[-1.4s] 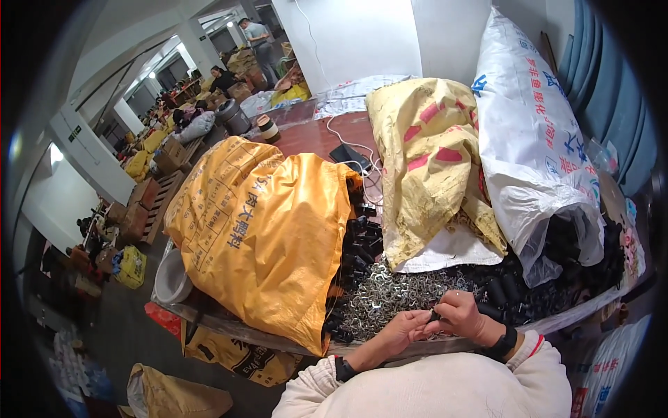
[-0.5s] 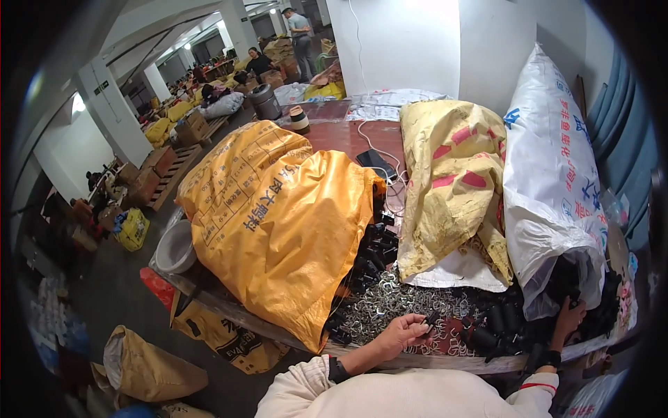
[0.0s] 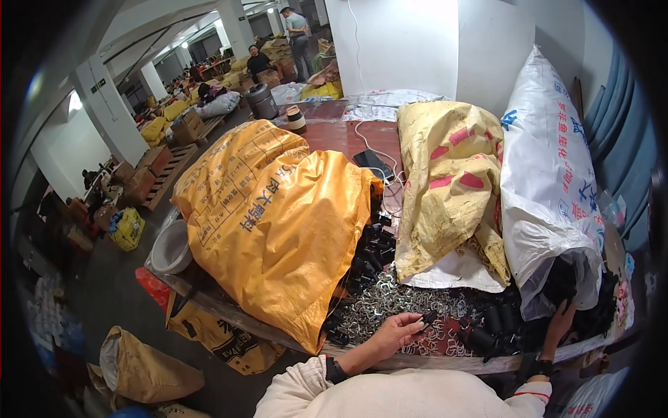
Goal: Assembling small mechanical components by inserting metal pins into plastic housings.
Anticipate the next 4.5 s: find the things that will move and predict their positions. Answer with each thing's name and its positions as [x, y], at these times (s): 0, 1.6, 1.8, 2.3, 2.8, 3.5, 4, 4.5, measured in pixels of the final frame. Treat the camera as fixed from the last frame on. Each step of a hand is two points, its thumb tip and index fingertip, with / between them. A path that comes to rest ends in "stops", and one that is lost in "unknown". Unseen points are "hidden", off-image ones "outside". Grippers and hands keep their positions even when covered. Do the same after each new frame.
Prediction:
black plastic inner core: [429, 318] [412, 321] hidden hidden hidden hidden hidden hidden
black cylindrical handle housing: hidden [428, 334] [430, 334] [431, 324] [426, 320] [465, 314] [521, 320] [525, 317]
left hand: [419, 322]/[425, 318] [420, 319]/[426, 314] [421, 320]/[427, 314] [425, 321]/[431, 313] [426, 316]/[430, 308] [420, 313]/[422, 303] [353, 286]/[349, 272] [347, 309]/[348, 294]
right hand: [564, 302]/[574, 296] [422, 346]/[416, 312] [422, 353]/[414, 311] [421, 337]/[421, 310] [414, 333]/[419, 305] [460, 322]/[466, 297] [518, 318]/[528, 307] [521, 314]/[530, 303]

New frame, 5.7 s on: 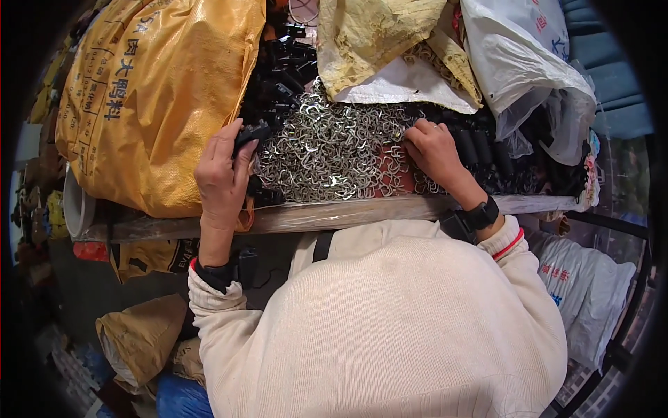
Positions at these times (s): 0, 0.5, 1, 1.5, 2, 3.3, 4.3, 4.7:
black plastic inner core: [250, 136] [209, 125] [367, 139] [372, 139] [367, 131] [372, 136] [388, 145] [395, 148]
left hand: [249, 142]/[240, 125] [228, 126]/[219, 112] [385, 144]/[384, 138] [391, 142]/[389, 143] [387, 131]/[383, 150] [391, 133]/[388, 151] [385, 141]/[395, 147] [391, 152]/[402, 156]
right hand: [411, 144]/[412, 139] [412, 143]/[413, 138] [393, 144]/[391, 132] [395, 141]/[390, 132] [408, 145]/[408, 141] [396, 150]/[399, 148] [399, 156]/[398, 151] [398, 164]/[397, 160]

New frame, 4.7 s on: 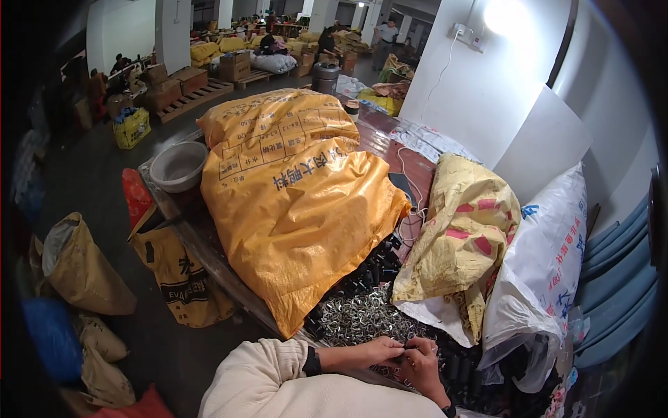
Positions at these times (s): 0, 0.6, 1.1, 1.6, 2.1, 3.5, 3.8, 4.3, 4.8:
black plastic inner core: [408, 348] [403, 352] [404, 342] [380, 328] [393, 337] [395, 338] [394, 332] [396, 340] [396, 343]
left hand: [404, 349]/[408, 356] [404, 357]/[408, 362] [398, 346]/[405, 347] [378, 324]/[385, 329] [387, 334]/[393, 335] [387, 333]/[394, 338] [388, 328]/[396, 332] [391, 339]/[397, 339] [389, 339]/[394, 343]
right hand: [405, 358]/[406, 355] [403, 365]/[406, 360] [403, 354]/[407, 350] [389, 357]/[390, 350] [401, 345]/[398, 347] [400, 349]/[401, 349] [409, 342]/[408, 342] [410, 340]/[408, 342] [402, 344]/[402, 345]

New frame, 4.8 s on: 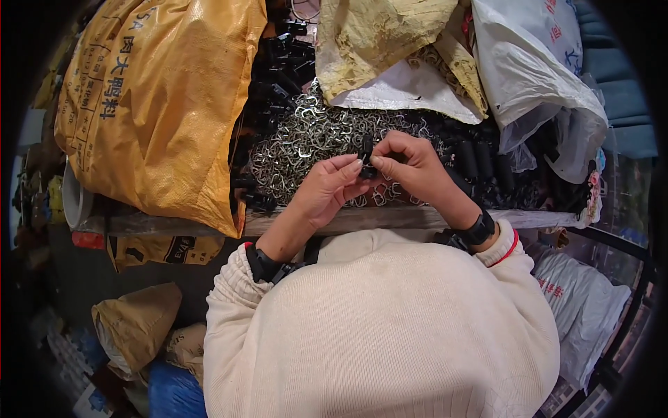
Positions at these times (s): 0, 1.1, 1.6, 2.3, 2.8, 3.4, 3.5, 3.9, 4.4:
black plastic inner core: [367, 161] [374, 168] [354, 158] [356, 150] [355, 147] [366, 143] [363, 144] [362, 143] [358, 158]
small brass plate: hidden hidden hidden [412, 85] [375, 148] hidden hidden hidden [384, 157]
left hand: [355, 161]/[366, 160] [364, 173]/[376, 167] [345, 163]/[357, 158] [346, 154]/[358, 151] [342, 150]/[358, 144] [354, 151]/[366, 148] [352, 151]/[364, 148] [352, 148]/[362, 147] [349, 155]/[359, 156]
right hand: [375, 160]/[378, 160] [388, 173]/[388, 163] [407, 114]/[408, 102] [416, 87]/[412, 81] [380, 148]/[377, 142] [377, 165]/[381, 150] [375, 164]/[380, 150] [380, 145]/[381, 147] [389, 146]/[393, 151]

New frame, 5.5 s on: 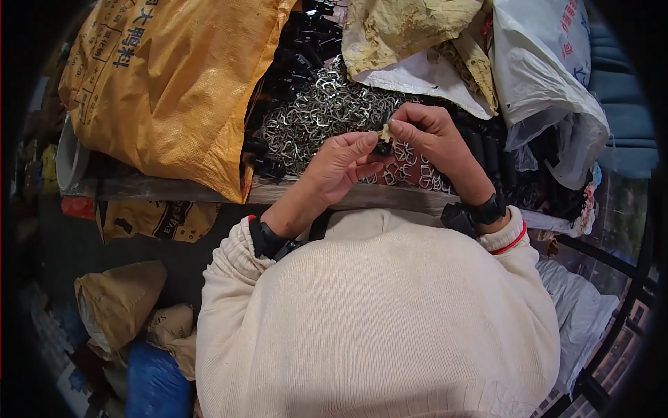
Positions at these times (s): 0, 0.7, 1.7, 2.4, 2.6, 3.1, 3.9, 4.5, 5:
black plastic inner core: [383, 144] [360, 129] [356, 129] [378, 132] [386, 132] [385, 134] [380, 145] [391, 150] [402, 152]
small brass plate: [384, 133] [360, 129] [356, 130] [379, 136] [387, 137] [380, 138] [379, 148] [388, 152] [393, 151]
small black plastic button: hidden hidden hidden [421, 129] [406, 128] [392, 138] hidden hidden hidden
black cylindrical handle housing: hidden hidden hidden hidden hidden hidden hidden [544, 140] [519, 129]
left hand: [369, 133]/[383, 137] [355, 129]/[368, 133] [348, 129]/[359, 130] [370, 133]/[379, 131] [379, 136]/[387, 130] [378, 139]/[387, 135] [373, 143]/[384, 145] [387, 148]/[393, 144] [392, 151]/[397, 144]
right hand: [392, 126]/[396, 133] [405, 145]/[406, 137] [450, 135]/[452, 130] [430, 128]/[419, 114] [415, 128]/[404, 115] [402, 135]/[394, 119] [474, 136]/[476, 130] [535, 149]/[545, 139] [527, 131]/[518, 119]

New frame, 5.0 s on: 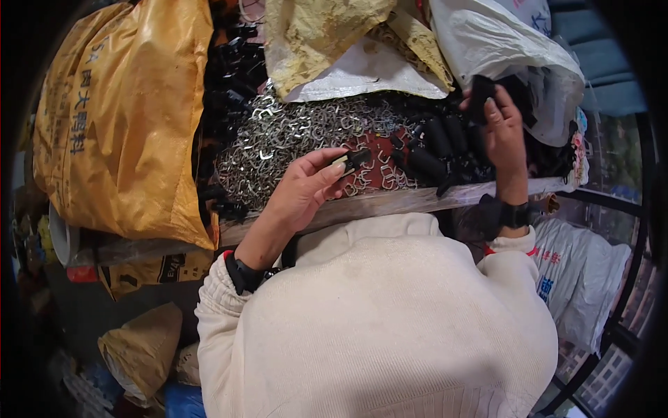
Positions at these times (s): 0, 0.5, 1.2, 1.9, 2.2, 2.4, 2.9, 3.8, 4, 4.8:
black cylindrical handle housing: [480, 99] [378, 165] [369, 183] [388, 175] [457, 137] [458, 138] hidden hidden hidden hidden
black plastic inner core: hidden hidden hidden hidden hidden hidden hidden [195, 134] [201, 131] [240, 149]
left hand: [339, 164]/[347, 153] [344, 169]/[350, 159] [348, 166]/[352, 161] [358, 181]/[359, 154] [270, 134]/[263, 109] [223, 130]/[212, 109] [201, 127]/[191, 112] [183, 152]/[197, 135] [185, 151]/[200, 133] [235, 160]/[228, 142]
right hand: [489, 100]/[477, 88] [375, 190]/[364, 151] [364, 215]/[332, 158] [384, 190]/[373, 159] [449, 150]/[462, 119] [448, 149]/[465, 115] [432, 163]/[439, 141] [364, 144]/[363, 138] [363, 136]/[366, 131] [358, 145]/[360, 143]

